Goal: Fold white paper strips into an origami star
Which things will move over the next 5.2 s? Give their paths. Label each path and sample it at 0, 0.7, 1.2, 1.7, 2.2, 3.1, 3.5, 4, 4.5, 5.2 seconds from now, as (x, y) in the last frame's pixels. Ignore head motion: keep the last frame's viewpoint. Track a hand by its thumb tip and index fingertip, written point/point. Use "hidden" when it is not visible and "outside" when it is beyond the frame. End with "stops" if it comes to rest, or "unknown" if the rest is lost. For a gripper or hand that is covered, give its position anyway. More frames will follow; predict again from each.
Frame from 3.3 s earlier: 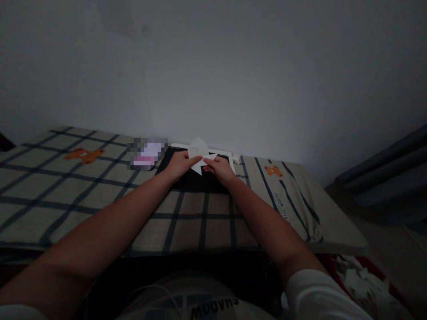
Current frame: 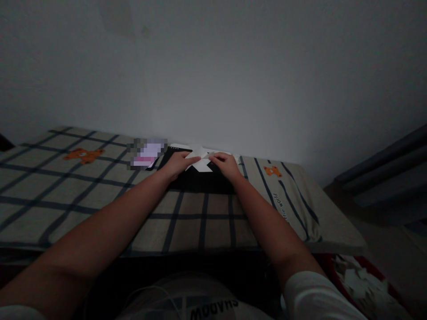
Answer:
white origami paper star: (201, 160) (202, 161) (202, 161) (202, 158) (202, 160) (201, 160) (205, 157) (209, 156) (210, 157) (205, 155)

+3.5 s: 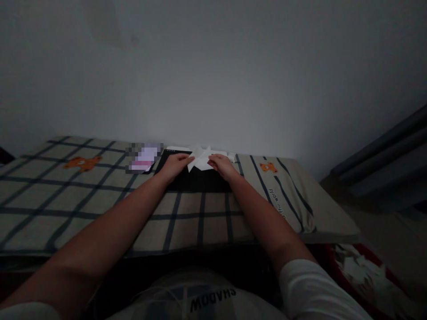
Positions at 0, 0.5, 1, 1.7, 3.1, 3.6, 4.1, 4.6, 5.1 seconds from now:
white origami paper star: (201, 158) (206, 156) (207, 157) (201, 156) (201, 156) (203, 152) (212, 152) (227, 148) (243, 147)
left hand: (195, 158)/(194, 159) (198, 159)/(196, 158) (198, 159)/(196, 158) (194, 158)/(193, 155) (195, 160)/(193, 157) (193, 159)/(192, 155) (201, 157)/(200, 153) (215, 153)/(213, 148) (230, 152)/(227, 148)
right hand: (209, 157)/(209, 159) (212, 154)/(212, 156) (212, 154)/(212, 157) (210, 156)/(210, 160) (210, 157)/(209, 159) (211, 156)/(210, 158) (216, 153)/(216, 154) (227, 148)/(225, 149) (244, 148)/(241, 149)

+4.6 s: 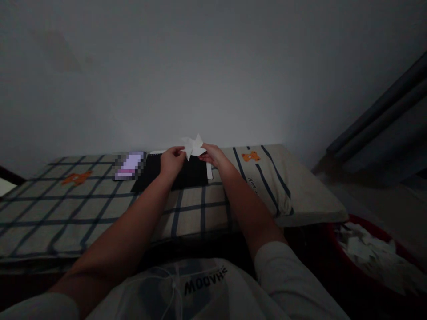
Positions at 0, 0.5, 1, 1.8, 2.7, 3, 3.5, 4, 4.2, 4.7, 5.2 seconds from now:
white origami paper star: (194, 147) (210, 143) (228, 145) (227, 155) (214, 158) stops
left hand: (184, 153)/(184, 148) (199, 150)/(199, 146) (194, 161)/(194, 158) (167, 170)/(171, 167) (137, 178)/(133, 166) (133, 180)/(118, 169) (133, 180)/(124, 172) stops
right hand: (199, 146)/(198, 147) (215, 144)/(214, 145) (234, 149)/(232, 149) (230, 156)/(228, 157) (185, 168)/(186, 168) (175, 180)/(176, 180) stops

